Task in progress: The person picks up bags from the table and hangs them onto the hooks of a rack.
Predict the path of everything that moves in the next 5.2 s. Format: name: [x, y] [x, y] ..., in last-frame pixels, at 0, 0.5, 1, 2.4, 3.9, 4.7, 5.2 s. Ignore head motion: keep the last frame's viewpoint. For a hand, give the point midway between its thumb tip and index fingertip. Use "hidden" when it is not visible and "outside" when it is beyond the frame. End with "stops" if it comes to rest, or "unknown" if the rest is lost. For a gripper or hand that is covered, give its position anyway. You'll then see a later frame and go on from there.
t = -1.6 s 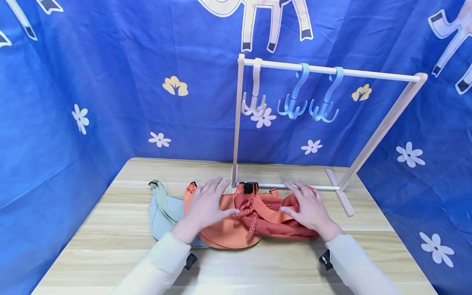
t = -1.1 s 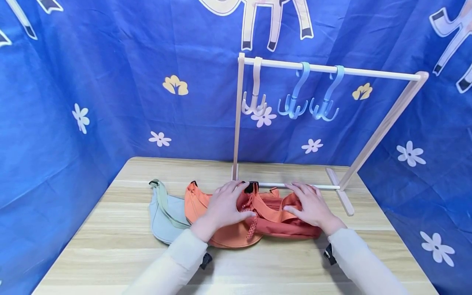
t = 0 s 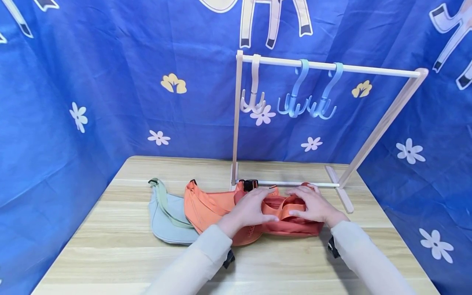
dark red waist bag with orange strap: [280, 220] [281, 219] [282, 220] [287, 219] [292, 218] [307, 210] [311, 205]
left hand: [265, 204] [263, 206] [262, 209] [267, 189] [280, 159] [295, 146] [297, 137]
right hand: [275, 203] [279, 209] [283, 210] [293, 189] [311, 153] [316, 140] [320, 137]

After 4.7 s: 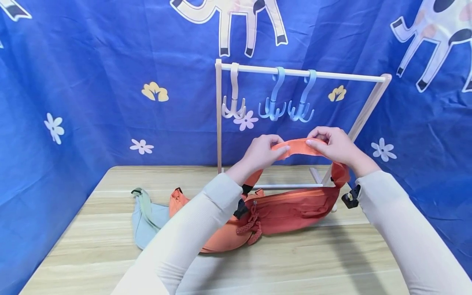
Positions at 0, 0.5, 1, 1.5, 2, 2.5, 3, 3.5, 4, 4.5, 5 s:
dark red waist bag with orange strap: [290, 211] [294, 205] [296, 194] [301, 185] [302, 179] [303, 178] [302, 183] [300, 187] [297, 183] [293, 183] [293, 183]
left hand: [276, 149] [278, 141] [282, 131] [287, 119] [288, 110] [290, 111] [288, 115] [285, 124] [280, 134] [270, 146] [253, 156]
right hand: [296, 142] [299, 140] [305, 125] [309, 110] [308, 98] [309, 99] [308, 108] [312, 114] [315, 122] [315, 132] [305, 144]

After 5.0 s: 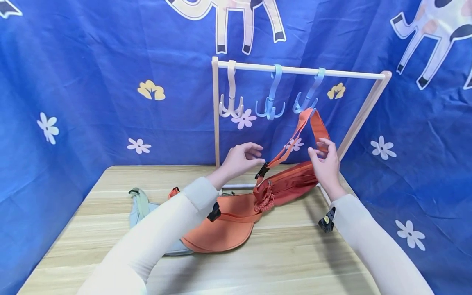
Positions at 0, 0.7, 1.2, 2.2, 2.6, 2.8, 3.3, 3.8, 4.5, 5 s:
orange crescent shoulder bag: [218, 225] [218, 225] [218, 225] [218, 225] [218, 225] [218, 225] [213, 225] [209, 231] [205, 238] [205, 240]
left hand: [251, 155] [230, 174] [217, 188] [205, 208] [205, 214] [204, 217] [200, 219] [195, 215] [189, 207] [192, 197]
right hand: [303, 143] [280, 165] [261, 185] [229, 213] [226, 216] [226, 218] [224, 221] [218, 220] [211, 212] [215, 201]

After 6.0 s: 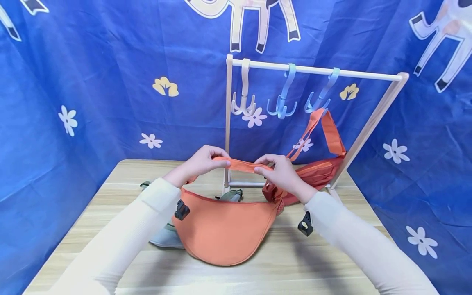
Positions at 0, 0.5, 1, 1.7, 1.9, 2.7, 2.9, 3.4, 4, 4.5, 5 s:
orange crescent shoulder bag: [225, 232] [249, 222] [262, 204] [269, 191] [270, 190] [272, 192] [271, 192] [267, 190] [262, 191] stops
left hand: [219, 164] [233, 149] [246, 128] [255, 105] [258, 104] [263, 114] [264, 116] [256, 124] [228, 137] [211, 158] [196, 176]
right hand: [241, 167] [257, 149] [271, 125] [279, 99] [281, 97] [284, 110] [284, 113] [289, 121] [290, 134] [271, 153] [244, 176]

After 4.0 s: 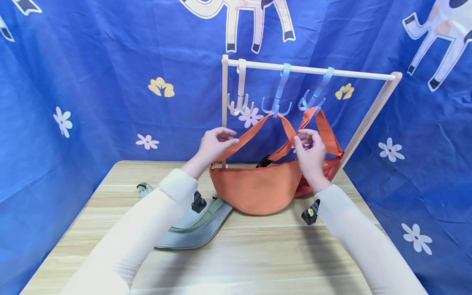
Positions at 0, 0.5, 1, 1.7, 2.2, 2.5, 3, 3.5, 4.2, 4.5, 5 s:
gray-green crescent shoulder bag: [190, 227] [190, 227] [190, 227] [190, 227] [190, 227] [190, 227] [190, 227] [190, 227] [177, 228] [174, 232] [163, 245]
left hand: [224, 137] [208, 158] [193, 177] [172, 201] [166, 212] [164, 214] [163, 221] [161, 226] [158, 227] [154, 226] [145, 224]
right hand: [286, 134] [267, 153] [241, 176] [205, 203] [185, 212] [178, 216] [177, 220] [176, 222] [174, 228] [168, 230] [156, 231]

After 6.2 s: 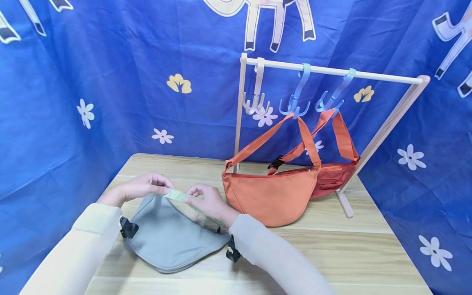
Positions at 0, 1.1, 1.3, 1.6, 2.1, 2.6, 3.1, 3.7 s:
gray-green crescent shoulder bag: [170, 242] [182, 244] [191, 242] [199, 237] [210, 233] [226, 220] [236, 205] [237, 202]
left hand: [158, 193] [182, 169] [188, 165] [197, 159] [208, 145] [217, 123] [221, 105] [222, 95]
right hand: [171, 199] [197, 174] [204, 168] [213, 162] [226, 144] [234, 122] [239, 101] [240, 92]

